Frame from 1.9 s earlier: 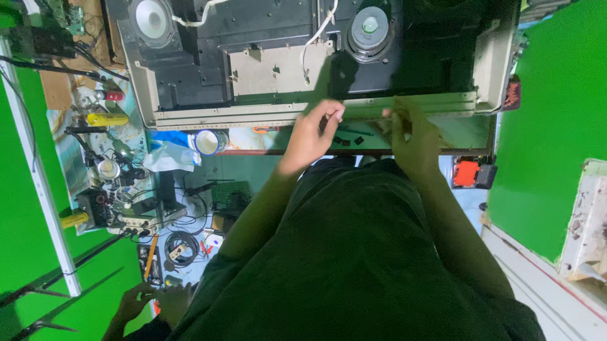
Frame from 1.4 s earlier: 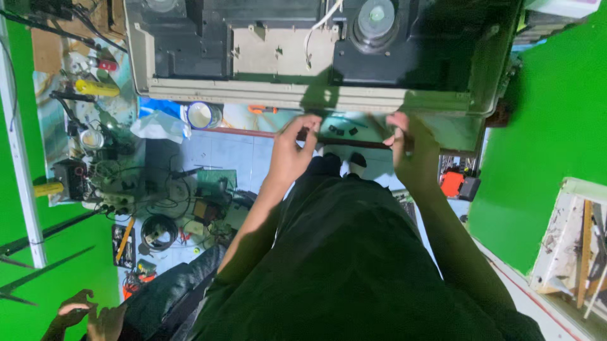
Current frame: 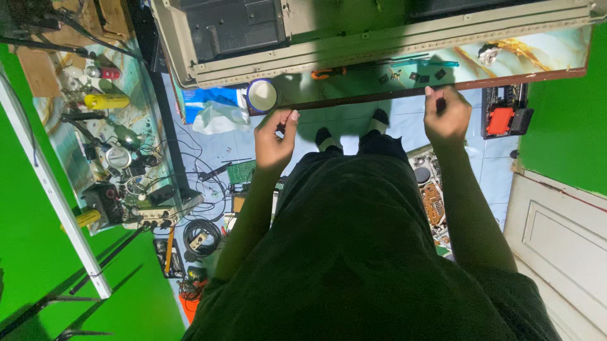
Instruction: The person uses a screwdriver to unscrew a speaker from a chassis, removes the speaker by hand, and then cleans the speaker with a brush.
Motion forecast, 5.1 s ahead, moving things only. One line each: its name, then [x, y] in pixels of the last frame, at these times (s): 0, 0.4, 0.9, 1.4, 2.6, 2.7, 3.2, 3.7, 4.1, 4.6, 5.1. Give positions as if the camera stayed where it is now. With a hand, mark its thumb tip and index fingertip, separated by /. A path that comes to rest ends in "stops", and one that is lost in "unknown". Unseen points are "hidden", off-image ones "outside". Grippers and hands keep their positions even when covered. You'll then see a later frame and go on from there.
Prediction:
teal toothbrush: [425, 63] [425, 63] [425, 63] [425, 63] [425, 63] [425, 63] [479, 40] [558, 7] outside outside [415, 65]
blue tissue pack: [214, 107] [214, 107] [228, 75] [253, 82] [227, 117] stops
left hand: [296, 114]/[294, 113] [267, 112]/[265, 107] [223, 94]/[217, 77] [238, 86]/[230, 69] [243, 101]/[224, 81] [284, 89]/[282, 78] [416, 81]/[415, 68] [463, 32]/[466, 17] outside outside [378, 85]/[374, 81]
right hand: [427, 92]/[432, 99] [360, 92]/[360, 86] [246, 100]/[245, 91] [246, 82]/[241, 73] [469, 71]/[471, 62] [468, 67]/[471, 61] [472, 88]/[464, 77] [578, 36]/[574, 17] [560, 3]/outside outside [418, 93]/[422, 92]

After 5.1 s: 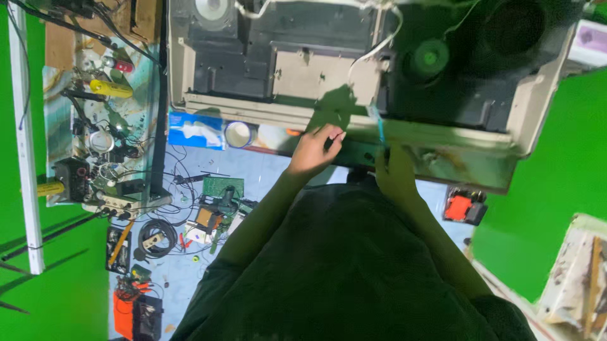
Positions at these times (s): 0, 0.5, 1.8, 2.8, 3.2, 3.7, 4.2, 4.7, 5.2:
teal toothbrush: [381, 131] [303, 143] [340, 132] [479, 71] [443, 85] [467, 73] [456, 84] [450, 87] [456, 66]
left hand: [343, 139]/[340, 135] [285, 148]/[285, 141] [299, 140]/[301, 130] [412, 94]/[418, 73] [405, 92]/[409, 72] [402, 90]/[405, 73] [401, 90]/[405, 78] [406, 92]/[411, 82] [403, 92]/[408, 83]
right hand: [379, 154]/[384, 154] [306, 151]/[311, 148] [345, 149]/[346, 147] [477, 107]/[481, 82] [454, 120]/[452, 92] [458, 117]/[464, 86] [465, 118]/[462, 93] [464, 114]/[456, 93] [464, 99]/[462, 73]

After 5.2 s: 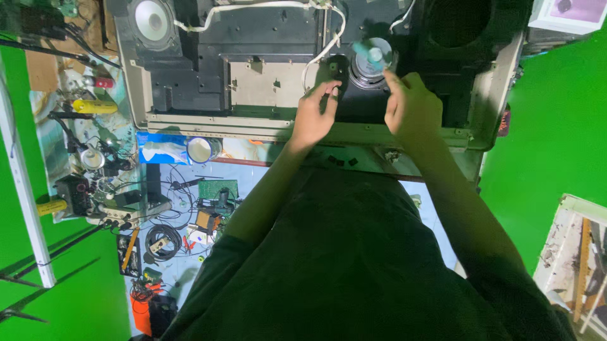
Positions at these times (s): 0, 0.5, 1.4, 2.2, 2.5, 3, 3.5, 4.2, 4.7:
teal toothbrush: [377, 64] [399, 40] [414, 83] [412, 68] [423, 92] [411, 87] [403, 89] [401, 117] [394, 125]
left hand: [334, 94]/[338, 83] [339, 92]/[343, 80] [346, 92]/[351, 79] [349, 97]/[354, 84] [349, 98]/[354, 86] [350, 98]/[354, 88] [353, 97]/[356, 86] [355, 102]/[357, 91] [354, 105]/[357, 111]
right hand: [395, 96]/[388, 70] [414, 74]/[409, 54] [423, 98]/[427, 80] [418, 96]/[421, 75] [429, 110]/[430, 94] [416, 112]/[418, 93] [411, 113]/[411, 95] [421, 127]/[415, 118] [415, 133]/[404, 124]

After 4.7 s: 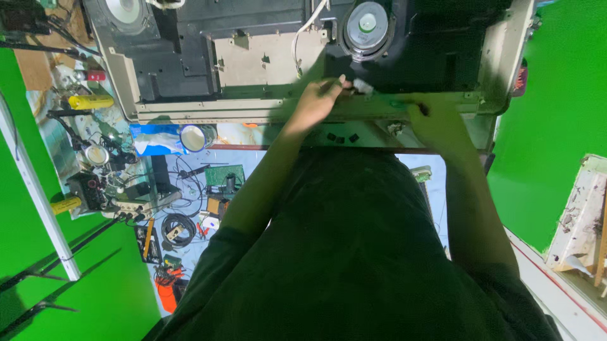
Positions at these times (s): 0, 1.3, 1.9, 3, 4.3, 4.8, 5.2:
teal toothbrush: [387, 99] [371, 147] [394, 140] [368, 135] [401, 54] [389, 47] [391, 62]
round speaker with silver magnet: [367, 29] [367, 29] [367, 29] [367, 29] [367, 29] [355, 25] [353, 28]
left hand: [343, 80]/[349, 86] [310, 130]/[315, 92] [306, 129]/[314, 92] [328, 114]/[320, 80] [357, 58]/[328, 19] [355, 47]/[331, 12] [333, 63]/[330, 15]
right hand: [410, 106]/[399, 97] [378, 162]/[378, 148] [392, 161]/[396, 143] [381, 156]/[381, 140] [418, 69]/[415, 55] [401, 72]/[395, 52] [406, 86]/[399, 69]

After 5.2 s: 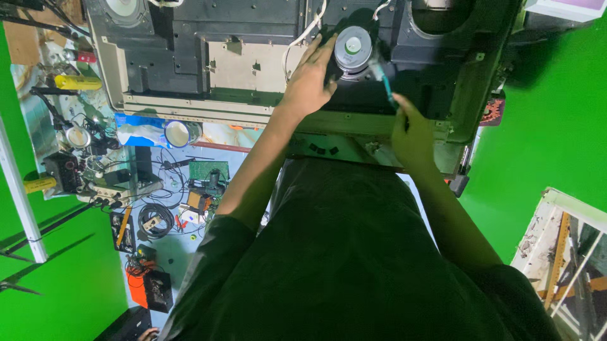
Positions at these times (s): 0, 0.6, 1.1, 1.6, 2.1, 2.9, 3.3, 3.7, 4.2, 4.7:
teal toothbrush: [386, 86] [376, 83] [375, 64] [346, 40] [346, 41] [376, 71] [401, 54] [395, 49] [390, 20] [380, 16]
round speaker with silver magnet: [354, 51] [354, 44] [354, 44] [354, 44] [354, 44] [354, 44] [354, 44] [362, 38] stops
left hand: [331, 80]/[333, 35] [327, 76]/[318, 36] [344, 84]/[318, 41] [337, 84]/[309, 46] [319, 90]/[298, 59] [320, 85]/[312, 59] [346, 61]/[332, 27] [369, 57]/[349, 16] [367, 65]/[332, 18] [347, 71]/[314, 32]
right hand: [398, 110]/[392, 93] [388, 113]/[382, 91] [386, 81]/[381, 59] [380, 61]/[363, 43] [371, 68]/[356, 47] [399, 80]/[395, 72] [419, 76]/[419, 63] [408, 68]/[403, 51] [409, 31]/[399, 19] [401, 33]/[384, 20]

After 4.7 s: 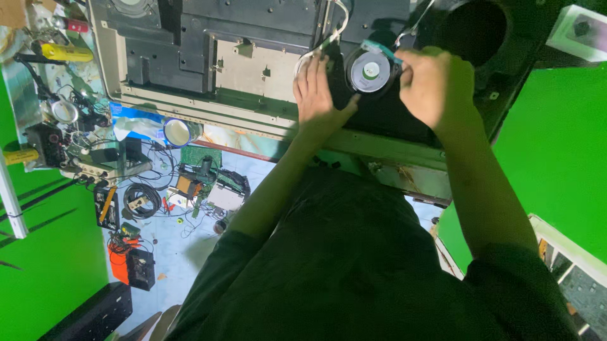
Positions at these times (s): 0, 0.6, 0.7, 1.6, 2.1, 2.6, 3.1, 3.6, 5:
teal toothbrush: [387, 54] [391, 87] [382, 92] [378, 85] [379, 89] [406, 80] [407, 81] [400, 79] [434, 83]
round speaker with silver magnet: [370, 71] [370, 72] [370, 72] [370, 72] [370, 72] [370, 72] [371, 73] [375, 70] [393, 71]
left hand: [349, 98]/[320, 57] [316, 108]/[306, 67] [317, 109]/[309, 68] [316, 117]/[315, 82] [318, 113]/[316, 80] [359, 100]/[340, 58] [376, 93]/[359, 53] [381, 93]/[363, 52] [361, 66]/[380, 67]
right hand: [406, 74]/[391, 58] [400, 108]/[387, 93] [400, 109]/[388, 94] [395, 105]/[387, 87] [394, 101]/[390, 93] [416, 104]/[414, 88] [412, 109]/[414, 85] [404, 114]/[407, 87] [398, 105]/[412, 96]

